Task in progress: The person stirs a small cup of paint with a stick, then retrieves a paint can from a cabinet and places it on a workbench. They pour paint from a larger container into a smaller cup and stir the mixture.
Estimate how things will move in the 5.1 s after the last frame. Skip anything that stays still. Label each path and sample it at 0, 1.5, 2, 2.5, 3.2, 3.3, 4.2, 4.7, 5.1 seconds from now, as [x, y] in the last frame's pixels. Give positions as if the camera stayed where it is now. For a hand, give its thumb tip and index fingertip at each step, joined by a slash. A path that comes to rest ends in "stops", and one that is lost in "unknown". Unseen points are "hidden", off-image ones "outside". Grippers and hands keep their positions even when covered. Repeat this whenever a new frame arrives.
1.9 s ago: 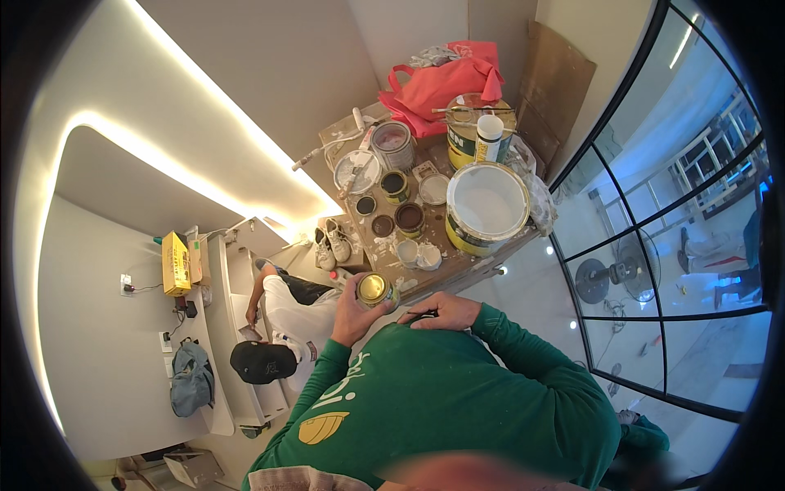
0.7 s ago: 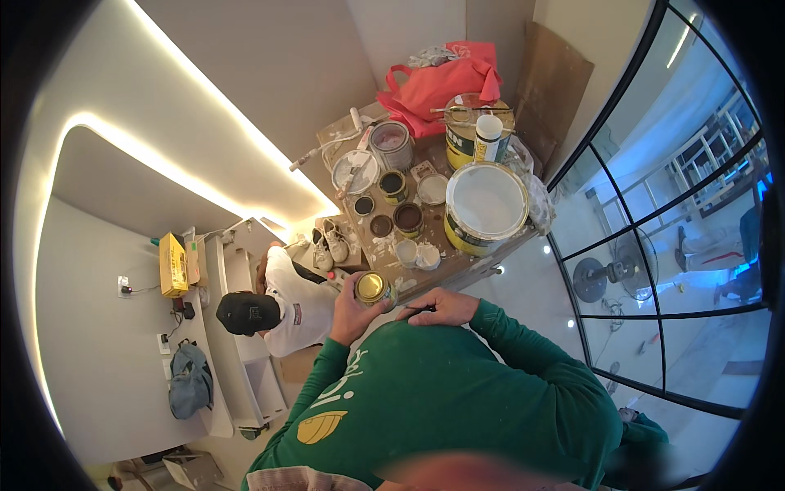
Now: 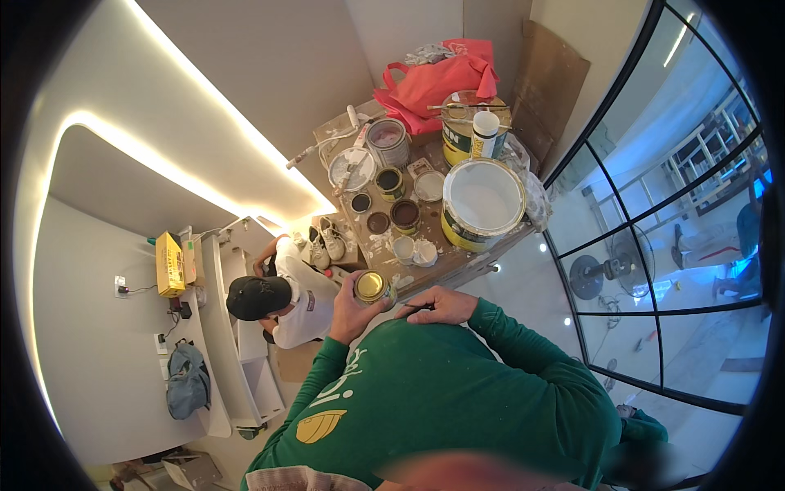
small paint can with gold lid: hidden [369, 290] [317, 340] [254, 454] outside outside outside [174, 489] [162, 483]
thin dark stirring stick: [420, 306] [418, 309] [382, 332] [290, 414] [240, 455] [233, 457] outside hidden hidden
right hand: [409, 323]/[396, 317] [411, 326]/[398, 321] [379, 348]/[373, 351] [293, 424]/[300, 421] [238, 461]/[248, 461] [231, 462]/[239, 464] outside [176, 490]/[174, 485] [164, 483]/[161, 478]

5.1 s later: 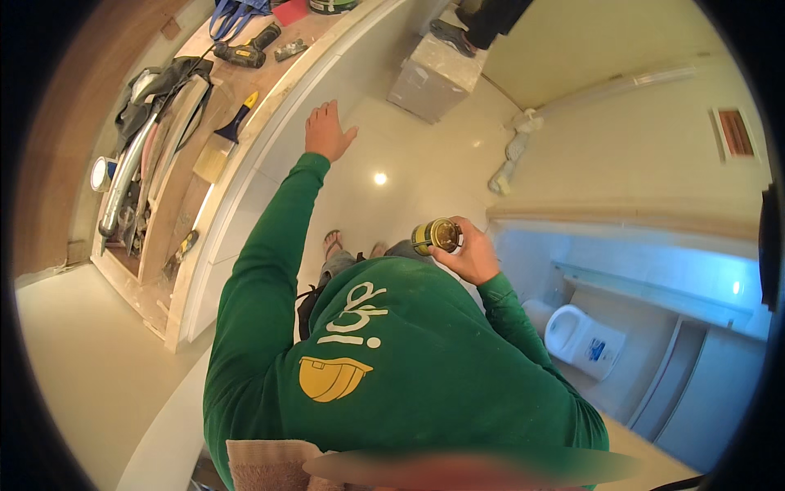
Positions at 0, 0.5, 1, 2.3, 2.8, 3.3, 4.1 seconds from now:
small paint can with gold lid: [437, 237] [471, 103] [434, 105] hidden [293, 114] hidden hidden
white cabinet door: [307, 135] [300, 169] [309, 201] hidden hidden hidden [346, 163]
small yellow and green can with gold lid: hidden hidden hidden [270, 128] [269, 128] [276, 123] [334, 212]
left hand: [354, 129]/[333, 102] [362, 106]/[340, 92] [359, 187]/[329, 192] unknown
right hand: [432, 251]/[450, 225] [475, 113]/[472, 95] [440, 111]/[427, 93] [282, 129]/[287, 115] [271, 137]/[277, 129] [280, 134]/[284, 121] [365, 213]/[324, 215]

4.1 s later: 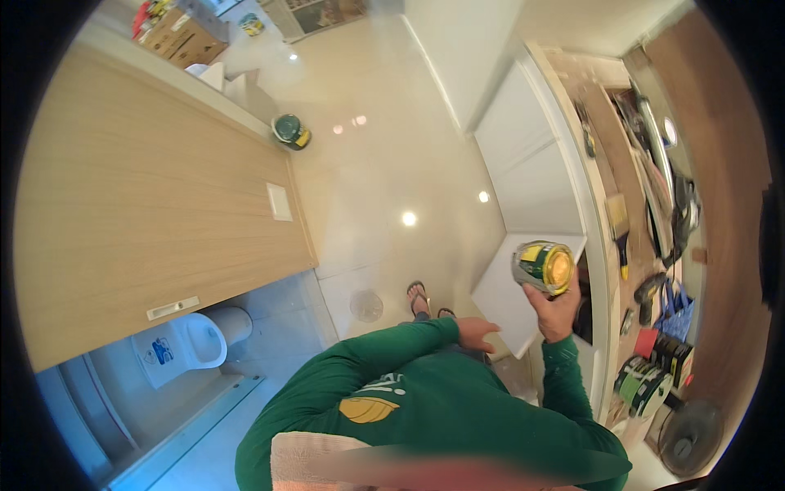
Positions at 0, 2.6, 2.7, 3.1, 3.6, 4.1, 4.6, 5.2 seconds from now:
small yellow and green can with gold lid: [545, 268] outside outside outside [170, 6] [166, 10] [165, 9] [162, 15]
right hand: [525, 289]/[548, 258] outside outside [190, 0]/outside [176, 9]/[180, 7] [174, 14]/[175, 11] stops

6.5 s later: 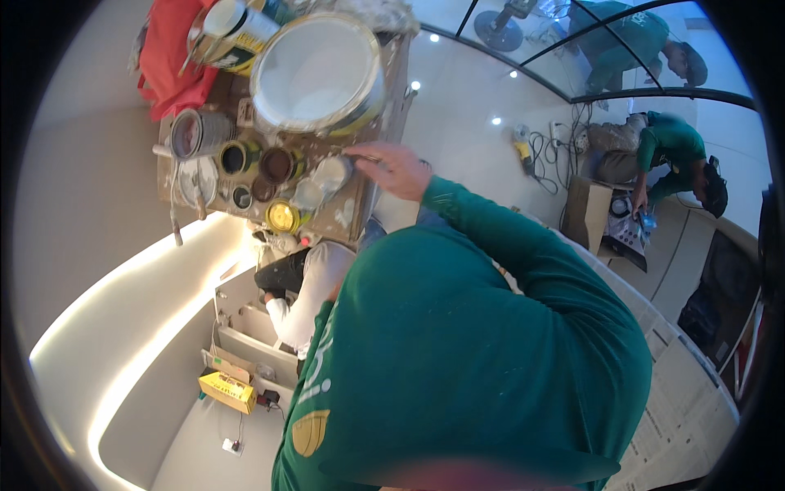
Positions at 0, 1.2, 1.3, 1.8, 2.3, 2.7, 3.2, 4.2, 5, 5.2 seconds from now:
small white paper cup: hidden [330, 54] [339, 45] [338, 20] [338, 12] [377, 9] [398, 185] [322, 244] [323, 221] [323, 217]
left hand: [326, 272]/[317, 269] [435, 244]/[429, 248] [440, 243]/[434, 247] [443, 249]/[439, 253] [443, 242]/[441, 247] [420, 191]/[410, 191] [426, 199]/[370, 203] [345, 241]/[311, 247] [349, 226]/[314, 229] [351, 223]/[315, 225]
right hand: [358, 164]/[347, 149] [344, 64]/[325, 39] [350, 56]/[329, 29] [347, 36]/[325, 4] [351, 32]/outside [398, 45]/[358, 1] [429, 204]/[371, 177] [350, 183]/[319, 149] [351, 179]/[326, 143] [346, 183]/[320, 145]

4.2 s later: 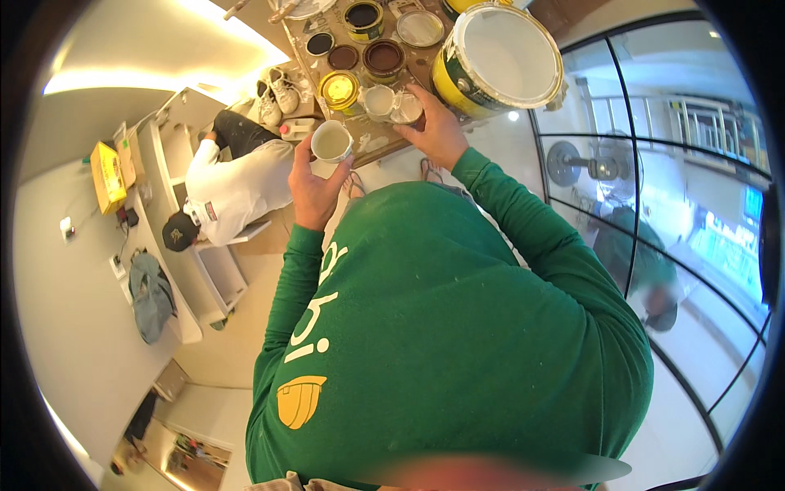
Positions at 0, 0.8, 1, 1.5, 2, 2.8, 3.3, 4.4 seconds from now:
small white paper cup: [331, 142] [351, 129] [357, 127] [366, 126] [371, 127] stops
pair of joined paint-covered cups: [392, 104] [411, 103] [412, 100] [404, 101] stops
left hand: [349, 160]/[321, 135] [362, 154]/[336, 126] [369, 154]/[343, 124] [375, 156]/[350, 122] [380, 155]/[355, 122] stops
right hand: [397, 130]/[410, 86] [414, 129]/[434, 91] [414, 127]/[435, 87] [412, 124]/[433, 83] [422, 132]/[429, 87] [429, 126]/[429, 87] [430, 126]/[433, 87] [417, 129]/[435, 82]

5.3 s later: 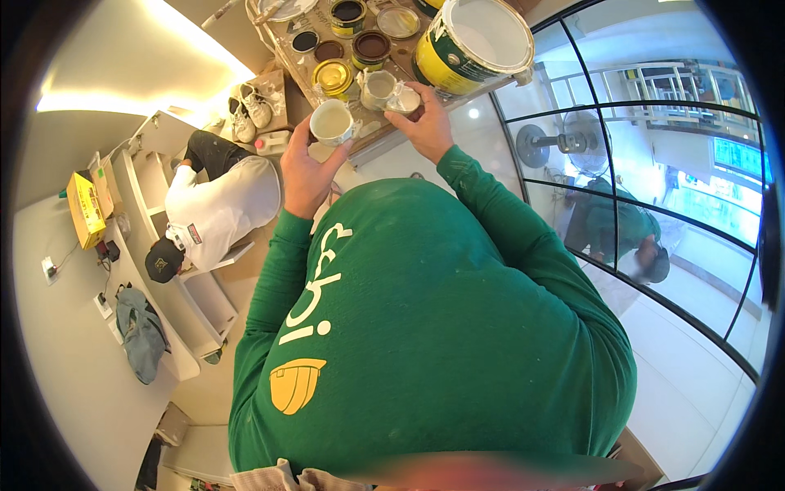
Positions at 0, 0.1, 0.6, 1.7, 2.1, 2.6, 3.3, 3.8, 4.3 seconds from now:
small white paper cup: [331, 123] [327, 127] [337, 125] [495, 54] [468, 40] hidden hidden hidden hidden
left hand: [348, 144]/[323, 115] [344, 147]/[319, 119] [351, 149]/[328, 116] [479, 150]/[466, 127] [457, 164]/[440, 149] [453, 130]/[419, 91] [477, 100]/[421, 32] [477, 93]/[427, 30] [325, 38]/[302, 44]
right hand: [388, 114]/[404, 84] [385, 114]/[403, 85] [390, 126]/[415, 91] [494, 70]/[500, 43] [467, 55]/[476, 29] [511, 82]/[517, 43] [493, 96]/[509, 27] [496, 96]/[509, 26] [491, 104]/[512, 39]

